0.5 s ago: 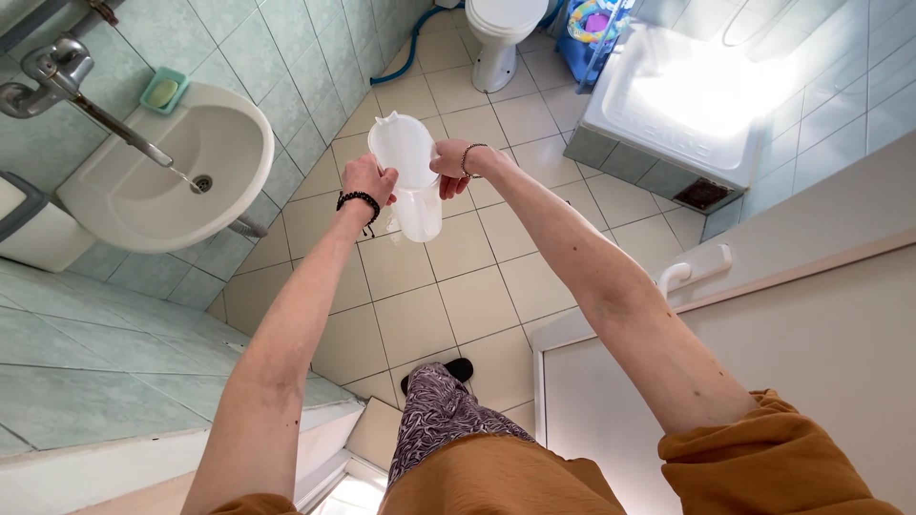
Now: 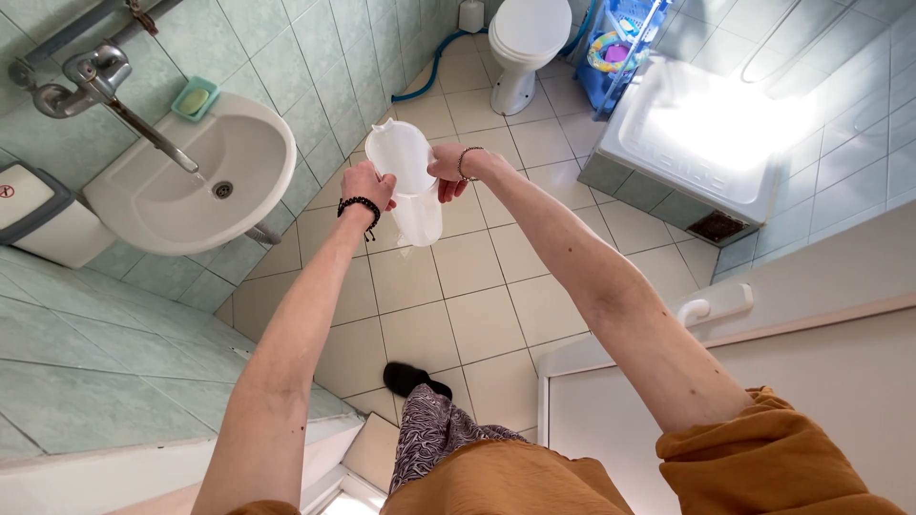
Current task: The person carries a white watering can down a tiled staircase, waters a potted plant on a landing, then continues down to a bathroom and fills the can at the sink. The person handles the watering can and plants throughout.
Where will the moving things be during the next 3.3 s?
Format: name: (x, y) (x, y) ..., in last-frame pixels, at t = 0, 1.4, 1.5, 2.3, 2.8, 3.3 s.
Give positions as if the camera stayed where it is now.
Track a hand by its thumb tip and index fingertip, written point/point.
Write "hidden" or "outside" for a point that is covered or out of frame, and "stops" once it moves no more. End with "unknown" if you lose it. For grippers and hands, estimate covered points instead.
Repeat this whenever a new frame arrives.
white plastic watering can: (408, 180) (293, 56) (283, 52) (224, 88) (212, 99) (217, 90)
left hand: (386, 179)/(387, 192) (277, 58)/(276, 72) (268, 57)/(273, 70) (210, 81)/(214, 98) (196, 89)/(198, 109) (208, 124)/(212, 131)
right hand: (431, 171)/(430, 164) (296, 40)/(320, 56) (284, 33)/(306, 46) (228, 69)/(244, 79) (205, 83)/(224, 91) (197, 57)/(215, 53)

